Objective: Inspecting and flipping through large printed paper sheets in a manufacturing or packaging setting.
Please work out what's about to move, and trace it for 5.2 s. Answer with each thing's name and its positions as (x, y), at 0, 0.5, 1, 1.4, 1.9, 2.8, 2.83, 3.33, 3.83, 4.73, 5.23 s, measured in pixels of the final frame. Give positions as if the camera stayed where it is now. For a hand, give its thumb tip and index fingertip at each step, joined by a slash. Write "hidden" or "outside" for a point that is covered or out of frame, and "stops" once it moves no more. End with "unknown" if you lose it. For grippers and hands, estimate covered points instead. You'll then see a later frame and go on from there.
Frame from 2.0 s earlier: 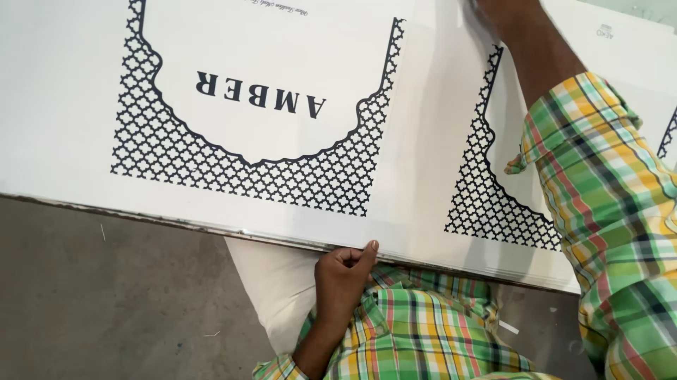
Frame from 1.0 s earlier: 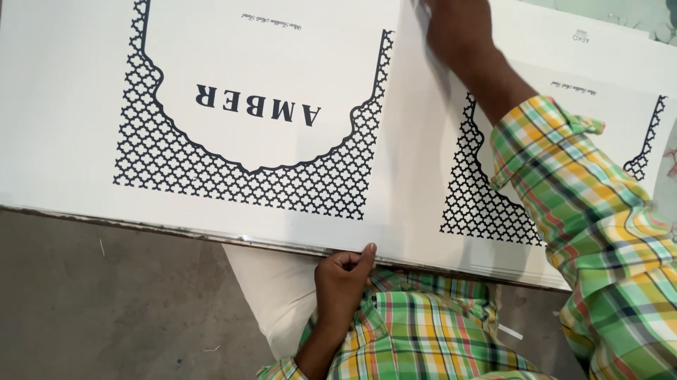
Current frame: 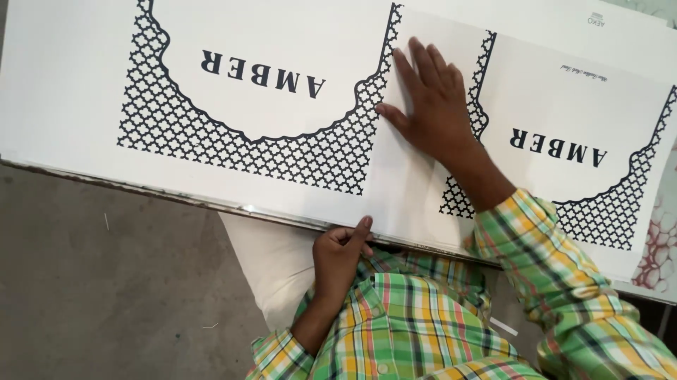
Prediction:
left hand: (368, 221)/(371, 243) (369, 217)/(369, 240) (368, 211)/(354, 179) (369, 207)/(355, 179) (367, 207)/(356, 177) (368, 220)/(357, 183) (367, 220)/(357, 183) (365, 218)/(366, 184) (364, 216)/(370, 186) (259, 177)/(264, 159) (259, 175)/(267, 158)
right hand: (378, 110)/(400, 52) (370, 123)/(401, 45) (371, 119)/(404, 43) (371, 118)/(405, 41) (374, 113)/(404, 37) (370, 189)/(386, 130) (370, 188)/(386, 129) (377, 81)/(406, 25) unknown

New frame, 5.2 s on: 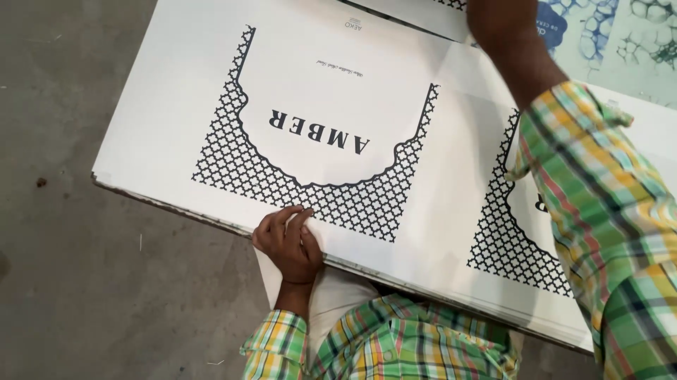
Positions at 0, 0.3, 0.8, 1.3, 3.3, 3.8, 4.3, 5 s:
white AMBER printed sheet with logo: (421, 47) (431, 70) (484, 122) (306, 100) (289, 127) stops
white AMBER printed sheet: hidden hidden hidden hidden hidden hidden (629, 154) (570, 213)
left hand: (304, 227)/(311, 213) (322, 216)/(281, 191) (437, 213)/(440, 189) (211, 194)/(176, 198) (372, 166)/(351, 140) (369, 162)/(349, 138) (366, 200)/(356, 179) (384, 270)/(384, 255)

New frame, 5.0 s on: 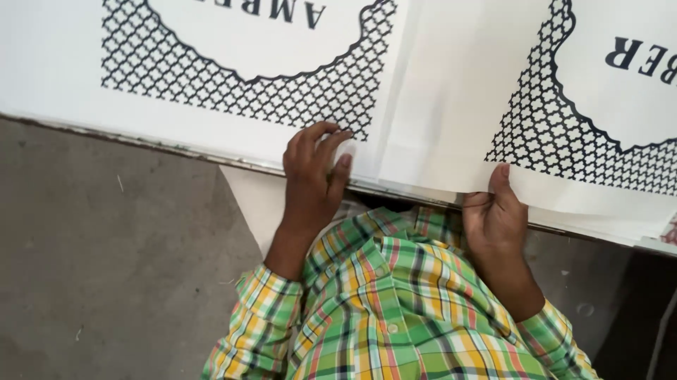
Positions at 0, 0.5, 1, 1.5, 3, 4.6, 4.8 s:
white AMBER printed sheet: (582, 53) (567, 62) (553, 71) (563, 53) (562, 36) outside outside
left hand: (347, 154)/(347, 137) (376, 167)/(352, 133) (374, 169)/(351, 138) (376, 168)/(360, 138) (379, 169)/(373, 141) (376, 158)/(364, 119) (382, 162)/(356, 112)
right hand: (504, 167)/(503, 156) (493, 174)/(494, 165) (489, 177)/(488, 168) (467, 209)/(463, 224) outside unknown

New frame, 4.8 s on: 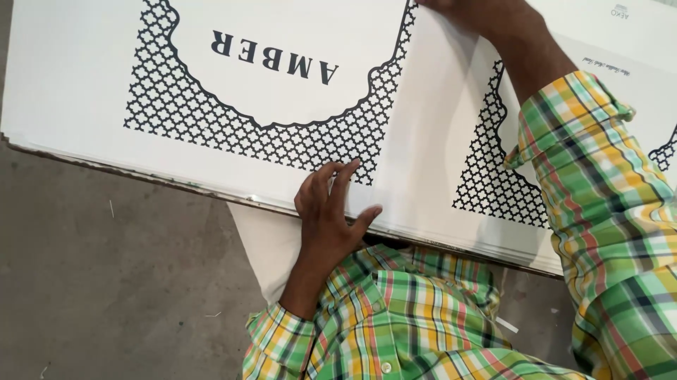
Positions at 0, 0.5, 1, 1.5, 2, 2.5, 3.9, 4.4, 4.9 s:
white AMBER printed sheet: (529, 100) (526, 97) (591, 113) stops
left hand: (378, 211)/(356, 165) (375, 209)/(370, 174) (373, 208)/(375, 179) (363, 198)/(358, 164) (369, 209)/(356, 166) (374, 209)/(359, 168) (360, 195)/(356, 172) stops

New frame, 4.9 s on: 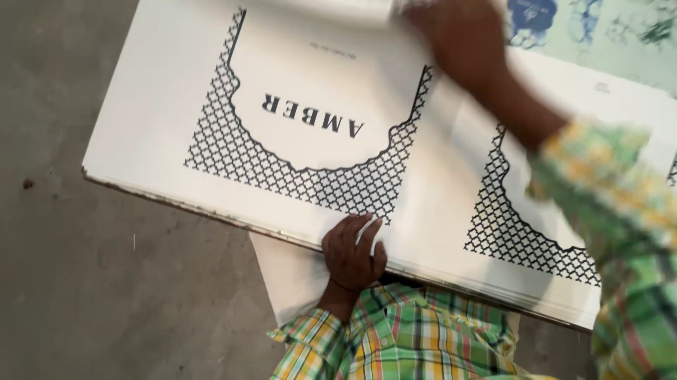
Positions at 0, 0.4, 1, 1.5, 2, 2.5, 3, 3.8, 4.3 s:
white AMBER printed sheet with logo: (333, 67) (288, 97) (292, 91) (304, 73) (319, 76) (326, 73) stops
left hand: (379, 239)/(378, 219) (229, 218)/(170, 241) (201, 186)/(151, 195) (180, 187)/(150, 184) (201, 181)/(151, 181) (247, 176)/(243, 165) (376, 207)/(386, 195) (373, 203)/(382, 194) (371, 202)/(382, 192)

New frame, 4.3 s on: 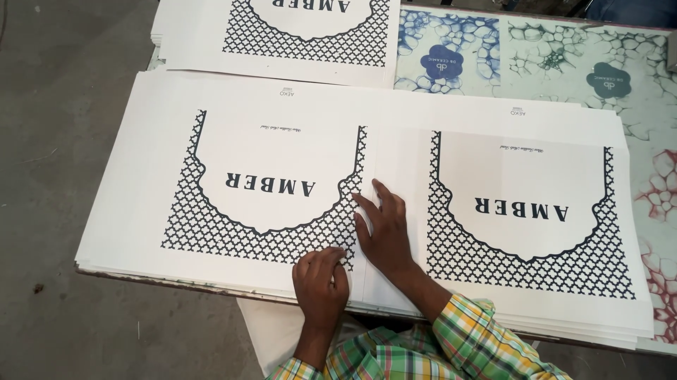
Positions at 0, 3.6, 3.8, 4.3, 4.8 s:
white AMBER printed sheet: hidden hidden (553, 163) (512, 203) (490, 210)
left hand: (335, 265)/(342, 254) (345, 275)/(347, 267) (346, 275)/(348, 265) (374, 285)/(361, 257) (370, 290)/(364, 260)

